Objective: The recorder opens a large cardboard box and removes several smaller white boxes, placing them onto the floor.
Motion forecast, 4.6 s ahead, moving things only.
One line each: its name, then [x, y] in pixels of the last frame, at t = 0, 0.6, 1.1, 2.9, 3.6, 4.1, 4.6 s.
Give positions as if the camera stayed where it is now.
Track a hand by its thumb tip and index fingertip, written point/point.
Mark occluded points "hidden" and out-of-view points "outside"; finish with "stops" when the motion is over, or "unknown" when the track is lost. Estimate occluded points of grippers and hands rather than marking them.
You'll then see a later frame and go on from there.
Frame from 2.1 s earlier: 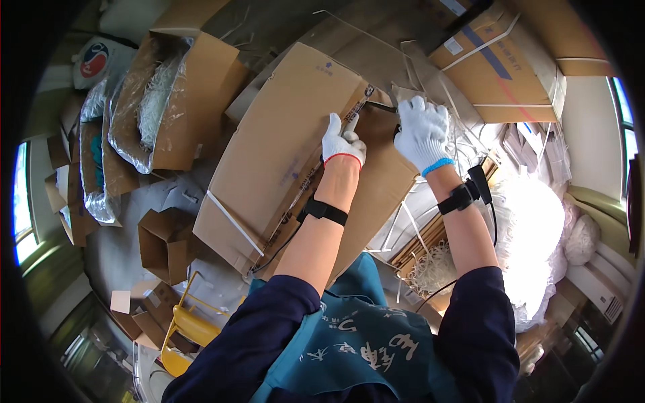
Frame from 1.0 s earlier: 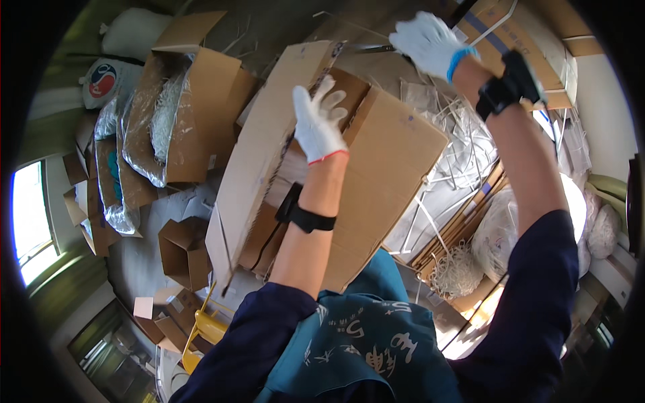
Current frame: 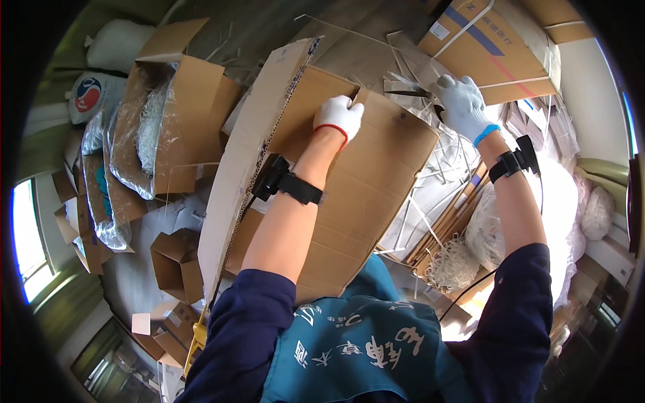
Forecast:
large cardboard box: [317, 181] [323, 175] [316, 174] [295, 235] [293, 208] [301, 215] [310, 190]
black-handled scissors: [417, 95] [400, 82] [367, 32] [375, 241] [385, 252] [398, 258] [396, 275]
left hand: [360, 105]/[349, 114] [360, 94]/[358, 101] [363, 95]/[357, 104] [248, 241]/[222, 220] [231, 162]/[229, 169] [221, 171]/[214, 167] [240, 111]/[247, 114]
right hand: [449, 106]/[437, 89] [427, 95]/[410, 78] [388, 49]/[387, 41] [376, 239]/[389, 238] [375, 239]/[381, 225] [394, 251]/[403, 243] [374, 275]/[385, 267]

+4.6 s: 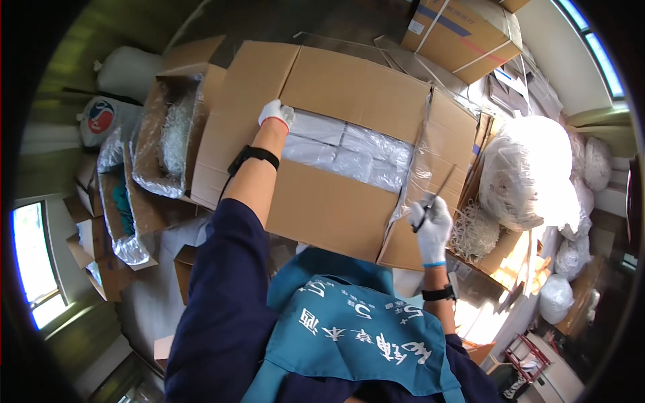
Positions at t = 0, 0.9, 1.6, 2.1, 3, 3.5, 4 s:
large cardboard box: [343, 153] [351, 139] [350, 145] [345, 136] [332, 164] stops
black-handled scissors: [432, 200] [433, 168] [429, 172] [443, 146] [369, 241] [365, 261] [331, 319]
left hand: [275, 97]/[280, 100] [355, 51]/[350, 25] [369, 69]/[352, 67] [340, 168]/[324, 158] [312, 215]/[309, 224] [324, 240]/[326, 249] [340, 336]/[341, 341]
right hand: [414, 204]/[421, 197] [413, 142]/[438, 138] [414, 137]/[438, 136] [436, 138]/[439, 146] [349, 268]/[355, 256] [347, 295]/[359, 282] [339, 372]/[338, 360]

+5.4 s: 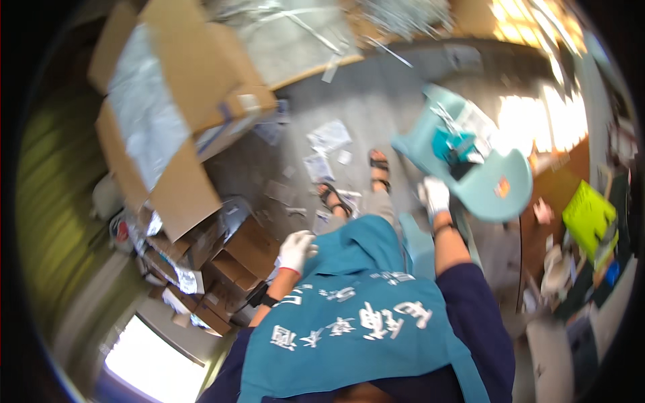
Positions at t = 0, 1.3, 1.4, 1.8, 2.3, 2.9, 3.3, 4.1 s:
large cardboard box: [171, 111] [171, 111] [171, 111] [171, 111] [171, 111] [186, 106] [193, 103] [180, 95]
clear plastic liner: [144, 109] [131, 131] [122, 145] [141, 149] [149, 149] [165, 133] [177, 119] [162, 106]
left hand: [308, 235]/[308, 231] [149, 163]/[149, 160] [142, 193]/[140, 192] [161, 223]/[162, 221] [186, 173]/[175, 161] [160, 189]/[159, 194] [187, 192]/[179, 192] [193, 195]/[185, 190]
right hand: [421, 185]/[426, 185] [162, 179]/[162, 179] [160, 199]/[158, 200] [241, 241]/[246, 237] [175, 144]/[165, 143] [256, 132]/[258, 132] [272, 124]/[277, 121] [216, 158]/[223, 149]

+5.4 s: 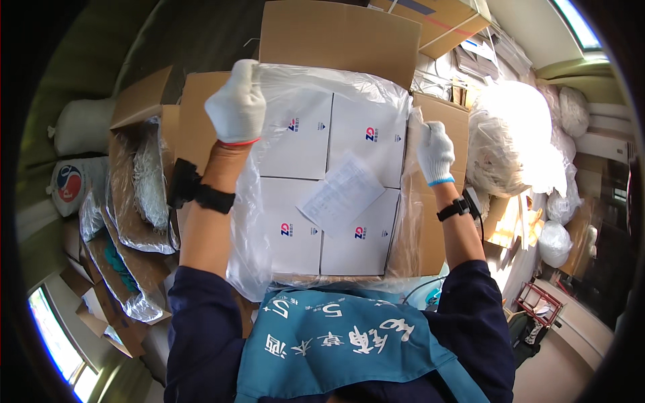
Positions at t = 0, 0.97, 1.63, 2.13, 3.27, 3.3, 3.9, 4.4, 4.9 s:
large cardboard box: [324, 179] [324, 179] [341, 192] [334, 190] [322, 193] stops
clear plastic liner: [322, 171] [295, 144] [320, 166] [324, 180] [295, 196] stops
printed paper sheet: [342, 193] [342, 193] [342, 193] [342, 193] [361, 223] [359, 221] [362, 227] stops
small white box with logo: [288, 227] [288, 227] [288, 227] [288, 227] [288, 227] [288, 227] [291, 218] stops
left hand: [258, 64]/[255, 66] [300, 158]/[305, 133] [227, 68]/[235, 68] [217, 135]/[222, 142] [283, 268]/[277, 261] [286, 264]/[281, 259] [285, 257]/[289, 255] [286, 250]/[290, 243] [281, 278]/[289, 266]
right hand: [426, 125]/[428, 127] [345, 120]/[345, 95] [388, 73]/[379, 69] [400, 75]/[398, 65] [337, 216]/[336, 208] [332, 212]/[331, 203] [293, 184]/[293, 171] [291, 167]/[297, 158] [289, 179]/[296, 162]

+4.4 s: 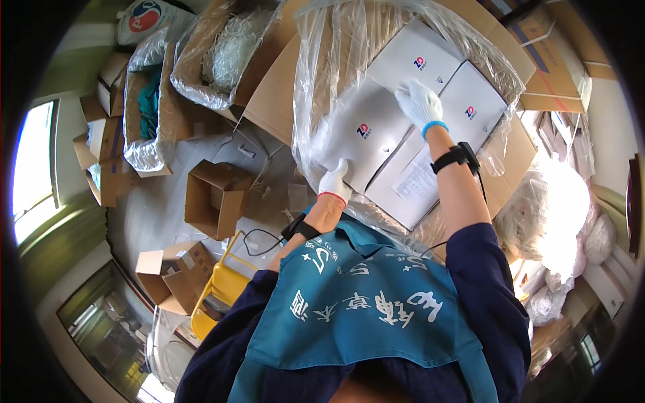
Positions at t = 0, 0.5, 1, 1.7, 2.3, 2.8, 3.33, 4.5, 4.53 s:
printed paper sheet: [421, 176] [421, 176] [421, 176] [421, 176] [421, 176] [421, 176] [421, 176] [392, 140] [389, 136]
small white box with logo: [363, 133] [364, 132] [356, 138] [339, 184] [260, 199] [261, 188] stops
left hand: [342, 158]/[346, 157] [337, 169]/[346, 167] [294, 195]/[316, 186] [243, 308]/[252, 306] [231, 246]/[234, 244] [331, 189]/[331, 181] [387, 159]/[376, 146] [373, 185]/[369, 176] [373, 183]/[368, 176]
right hand: [399, 91]/[404, 90] [402, 92]/[408, 89] [459, 85]/[432, 89] [428, 178]/[413, 167] [289, 204]/[284, 203] [390, 211]/[390, 205] [424, 192]/[427, 202] [438, 180]/[442, 180] [441, 183]/[450, 184]

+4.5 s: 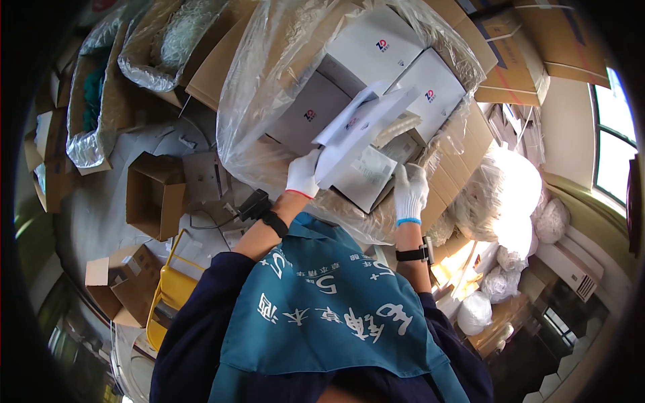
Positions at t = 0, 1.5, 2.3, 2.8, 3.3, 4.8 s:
small white box with logo: [371, 156] [209, 195] [232, 118] stops
small white box with logo: [375, 50] [375, 50] [375, 50] [375, 50] [375, 51] [144, 191]
left hand: [328, 166]/[323, 159] [139, 289]/[133, 280] [183, 183]/[177, 188] [293, 165]/[293, 156] [352, 76]/[345, 71] [160, 267]/[147, 255]
right hand: [401, 165]/[409, 166] [204, 208]/[213, 203] [198, 184]/[205, 176] [348, 182]/[342, 182] [397, 58]/[404, 50] [201, 98]/[209, 76]

